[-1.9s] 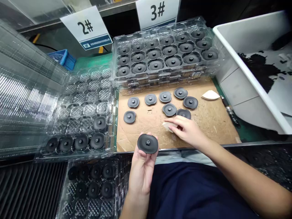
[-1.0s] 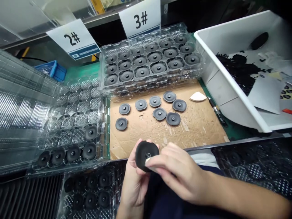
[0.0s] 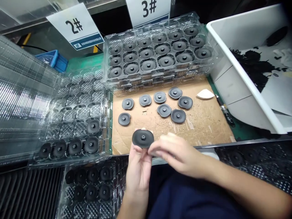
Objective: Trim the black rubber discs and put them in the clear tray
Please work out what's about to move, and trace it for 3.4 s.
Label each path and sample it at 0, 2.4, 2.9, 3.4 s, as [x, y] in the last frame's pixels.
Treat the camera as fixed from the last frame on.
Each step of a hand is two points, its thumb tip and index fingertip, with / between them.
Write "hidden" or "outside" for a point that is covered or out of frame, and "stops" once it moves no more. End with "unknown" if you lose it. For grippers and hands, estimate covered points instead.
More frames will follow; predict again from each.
black rubber disc: [143, 138] [145, 147] [148, 156] [154, 184]
left hand: [139, 143]/[135, 130] [138, 162]/[141, 139] [144, 169]/[140, 142] [148, 166]/[160, 162]
right hand: [160, 160]/[151, 161] [145, 170]/[132, 158] [160, 156]/[151, 153] [148, 171]/[137, 175]

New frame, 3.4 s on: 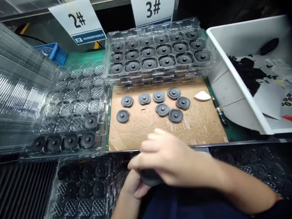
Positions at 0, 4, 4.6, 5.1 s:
right hand: [145, 162]/[135, 166] [173, 84]/[175, 86] outside [176, 194]/[157, 161]

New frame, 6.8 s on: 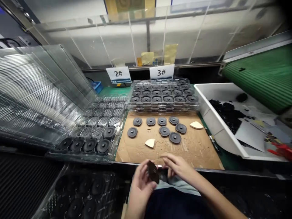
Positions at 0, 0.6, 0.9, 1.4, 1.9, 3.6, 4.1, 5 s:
white wedge sponge: [150, 143] [161, 152] [147, 140] [162, 140] hidden [173, 151] [163, 141] [163, 156]
black rubber disc: [153, 172] [142, 137] [151, 135] [157, 142] hidden [161, 145] [162, 149] [152, 141]
left hand: [155, 181]/[149, 162] [138, 140]/[140, 135] [149, 139]/[151, 134] [151, 143]/[155, 136] unknown
right hand: [163, 158]/[157, 158] [158, 146]/[155, 147] [152, 134]/[146, 131] [164, 138]/[158, 136] [163, 134]/[155, 136] [175, 144]/[170, 141] [165, 137]/[157, 140] [164, 149]/[160, 148]

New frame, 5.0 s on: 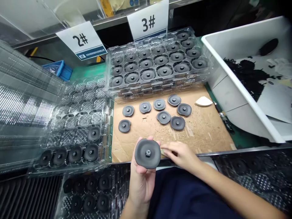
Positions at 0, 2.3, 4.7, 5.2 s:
white wedge sponge: [165, 151] hidden [149, 132] [149, 132]
black rubber disc: [148, 153] [154, 172] [119, 162] [139, 159]
left hand: [140, 167]/[140, 140] [146, 172]/[150, 147] [103, 168]/[117, 144] [153, 167]/[108, 151]
right hand: [166, 147]/[161, 145] [152, 155]/[138, 158] unknown

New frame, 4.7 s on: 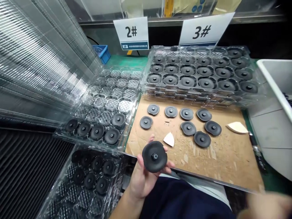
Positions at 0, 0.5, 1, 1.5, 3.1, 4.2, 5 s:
black rubber disc: [155, 156] [178, 162] [221, 178] [231, 187] [247, 198] hidden hidden
left hand: [140, 155]/[152, 138] [183, 174]/[158, 142] [231, 200]/[195, 136] [251, 217]/[208, 143] [237, 193]/[235, 171] [245, 199]/[251, 191] [168, 146]/[165, 140]

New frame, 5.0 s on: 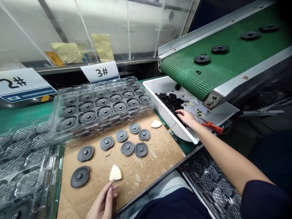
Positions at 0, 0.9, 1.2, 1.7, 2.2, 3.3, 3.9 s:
white wedge sponge: [115, 173] [115, 173] [115, 173] [115, 173] [115, 178] [143, 172] [149, 158]
black rubber disc: hidden [167, 111] [146, 171] [107, 206] outside [112, 189] [127, 179]
left hand: [113, 190]/[113, 181] [112, 181]/[113, 176] [136, 183]/[138, 161] [95, 218]/[103, 189] outside/[80, 215] [100, 200]/[107, 178] [120, 188]/[121, 168]
right hand: [176, 113]/[177, 111] [164, 112]/[161, 106] [143, 170]/[137, 159] [117, 179]/[111, 170] [104, 179]/[101, 182] [138, 171]/[133, 163] [145, 158]/[140, 152]

